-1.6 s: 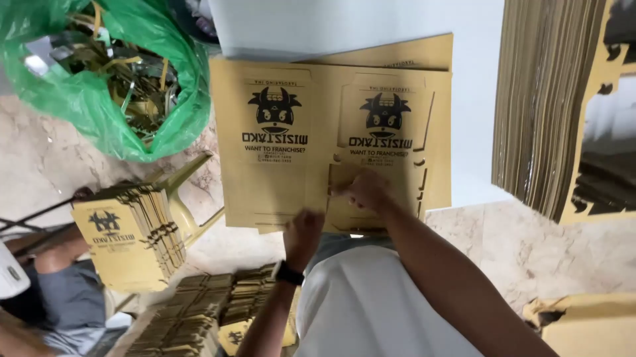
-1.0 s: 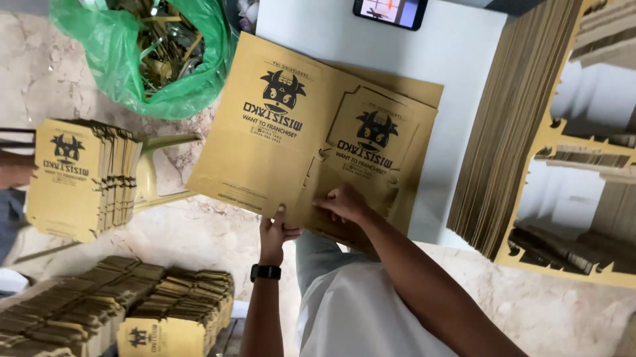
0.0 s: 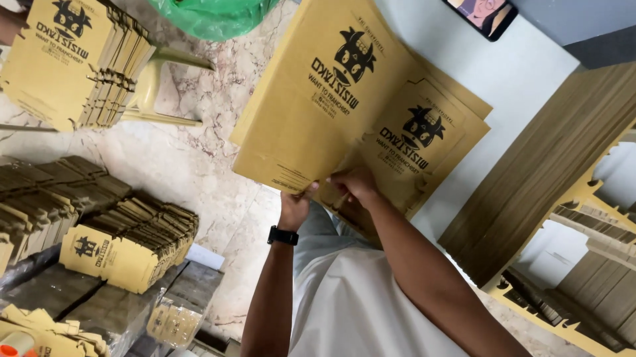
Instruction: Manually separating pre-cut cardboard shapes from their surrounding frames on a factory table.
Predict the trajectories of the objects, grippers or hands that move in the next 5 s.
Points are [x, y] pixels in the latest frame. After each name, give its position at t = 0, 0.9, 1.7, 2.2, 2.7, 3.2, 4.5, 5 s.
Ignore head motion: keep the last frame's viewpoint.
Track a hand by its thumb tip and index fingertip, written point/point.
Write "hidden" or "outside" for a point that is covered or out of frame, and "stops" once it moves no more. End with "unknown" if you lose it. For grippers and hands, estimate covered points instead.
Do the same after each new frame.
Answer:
printed die-cut cardboard sheets with frame: [363, 134] [360, 131] [369, 131] [353, 123] [355, 130] [355, 130] [356, 125] [366, 126]
left hand: [319, 180]/[310, 168] [330, 199]/[312, 191] [322, 204]/[317, 214] [304, 171]/[305, 199] [223, 247]/[231, 247] [191, 229]/[200, 227] [379, 224]/[366, 211] [395, 215]/[384, 210]
right hand: [329, 178]/[335, 185] [334, 181]/[346, 192] [329, 193]/[339, 192] [343, 191]/[351, 201] [385, 258]/[379, 266] [379, 253]/[382, 254] [369, 235]/[368, 245] [382, 214]/[381, 216]

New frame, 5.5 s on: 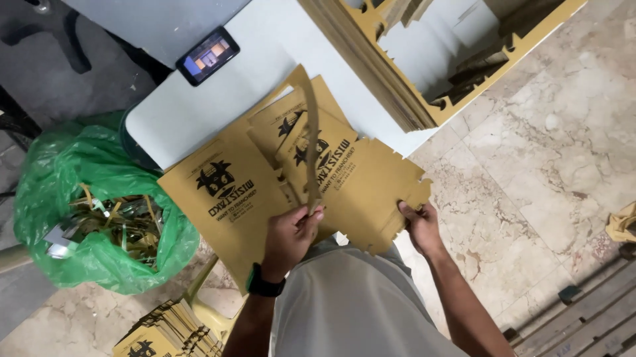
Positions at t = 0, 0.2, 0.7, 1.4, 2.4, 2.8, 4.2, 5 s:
printed die-cut cardboard sheets with frame: [266, 186] [269, 174] [284, 182] [268, 177] [286, 176] [287, 173] [300, 170] [298, 171]
printed cardboard box cutout: [350, 183] [382, 189] [503, 105] outside outside hidden hidden hidden
left hand: [320, 211]/[321, 207] [318, 211]/[318, 216] [375, 214]/[370, 219] [357, 196]/[349, 194] [389, 180]/[379, 171] [303, 228]/[287, 223] [248, 149]/[203, 155] [250, 147]/[204, 157]
right hand: [401, 201]/[403, 192] [441, 221]/[443, 211] unknown

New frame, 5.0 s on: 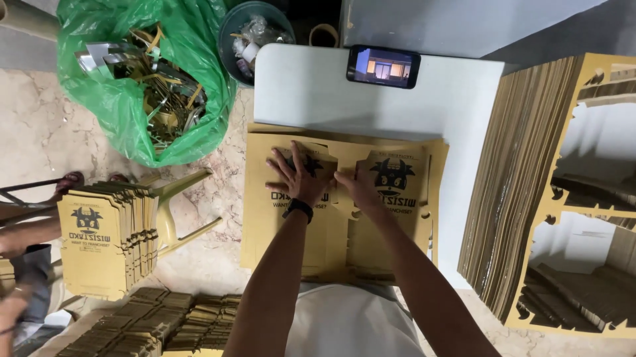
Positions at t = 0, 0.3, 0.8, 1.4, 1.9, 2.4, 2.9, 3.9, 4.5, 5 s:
printed die-cut cardboard sheets with frame: [343, 206] [349, 215] [347, 213] [345, 204] [339, 205] [348, 209] [338, 202] [330, 210] [324, 205] [330, 200]
left hand: [334, 172]/[290, 143] [328, 179]/[294, 145] [335, 224]/[324, 172] [338, 223]/[322, 174] [328, 208]/[323, 172] [336, 224]/[322, 172] [307, 203]/[305, 172] [265, 169]/[259, 170] [265, 161]/[249, 159] [259, 153]/[262, 145]
right hand: [330, 174]/[338, 185] [320, 184]/[332, 198] [353, 176]/[332, 204] [346, 176]/[347, 206] [347, 181]/[323, 202] [366, 179]/[358, 211] [338, 171]/[336, 173] [260, 175]/[264, 191] [263, 161]/[265, 185] [257, 157]/[287, 171]

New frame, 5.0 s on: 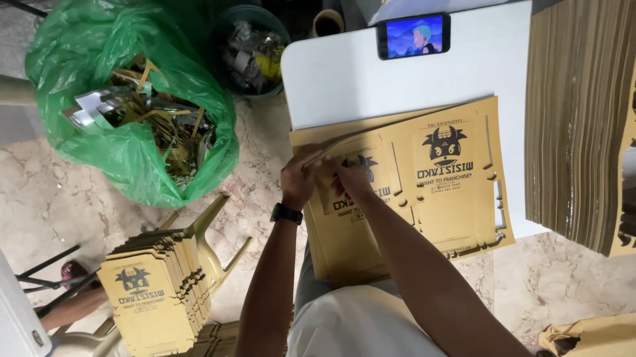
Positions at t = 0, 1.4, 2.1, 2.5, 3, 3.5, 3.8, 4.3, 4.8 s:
left hand: [319, 160]/[320, 151] [318, 162]/[328, 153] [317, 165]/[301, 164] [320, 163]/[316, 159] [316, 174]/[301, 163] [320, 176]/[304, 166] [320, 174]/[306, 163] [316, 162]/[303, 170] [318, 163]/[310, 152]
right hand: [320, 164]/[344, 170] [326, 154]/[330, 181] [316, 170]/[331, 185] [328, 174]/[332, 187] [333, 178]/[337, 188] [317, 160]/[332, 179] [318, 158]/[333, 178] [323, 154]/[331, 178] [314, 152]/[327, 150]

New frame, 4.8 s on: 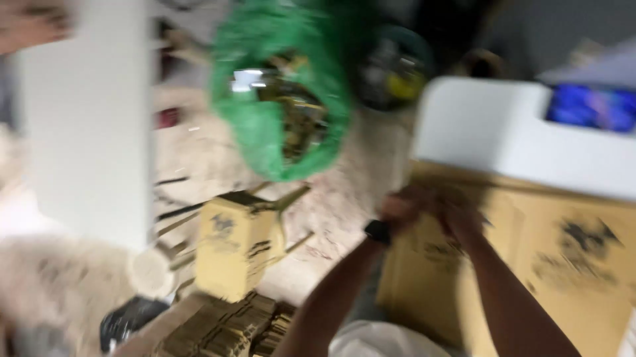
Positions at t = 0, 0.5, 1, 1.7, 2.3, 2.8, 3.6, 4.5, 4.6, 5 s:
printed die-cut cardboard sheets with frame: [507, 268] [519, 255] [511, 270] [512, 272] [517, 262] [517, 263] [524, 274] [515, 272] [513, 273] [516, 281]
left hand: [423, 200]/[420, 187] [434, 196]/[424, 180] [435, 219]/[422, 210] [420, 222]/[431, 230] [413, 213]/[420, 235] [415, 224]/[409, 237] [421, 232]/[420, 220] [403, 271]/[391, 258] [404, 276]/[391, 264] [403, 283]/[397, 276]
right hand: [428, 191]/[440, 192] [438, 206]/[441, 229] [430, 207]/[434, 219] [414, 259]/[423, 267] [415, 255]/[428, 274] [416, 256]/[425, 264] [415, 254]/[427, 276] [417, 294]/[430, 306] [412, 301]/[418, 302] [411, 294]/[419, 300]

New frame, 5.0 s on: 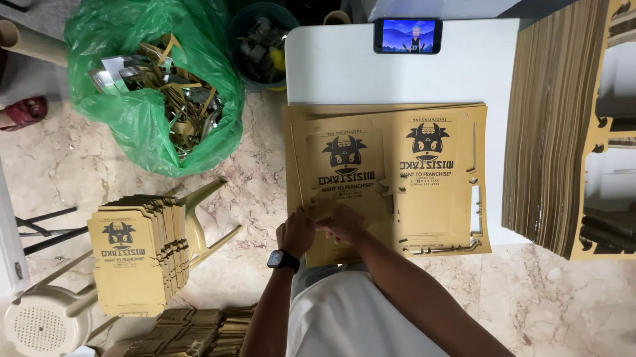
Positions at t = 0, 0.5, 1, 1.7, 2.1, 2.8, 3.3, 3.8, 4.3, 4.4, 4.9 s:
printed die-cut cardboard sheets with frame: [393, 186] [388, 181] [390, 184] [388, 181] [385, 187] [385, 173] [384, 175] [386, 176] [378, 177] [377, 179] [383, 178]
left hand: [309, 221]/[304, 218] [314, 224]/[307, 220] [301, 233]/[284, 225] [339, 247]/[332, 243] [336, 249]/[335, 252] [348, 248]/[346, 248] [364, 267]/[368, 269] [331, 247]/[333, 254] [328, 250]/[321, 259] [331, 255]/[323, 258] [315, 251]/[309, 257]
right hand: [313, 225]/[323, 229] [320, 226]/[331, 235] [311, 226]/[328, 232] [326, 231]/[337, 234] [347, 259]/[364, 254] [348, 252]/[362, 250] [353, 249]/[357, 249] [352, 247]/[362, 248] [320, 246]/[339, 248] [329, 247]/[328, 239] [312, 240]/[333, 245]

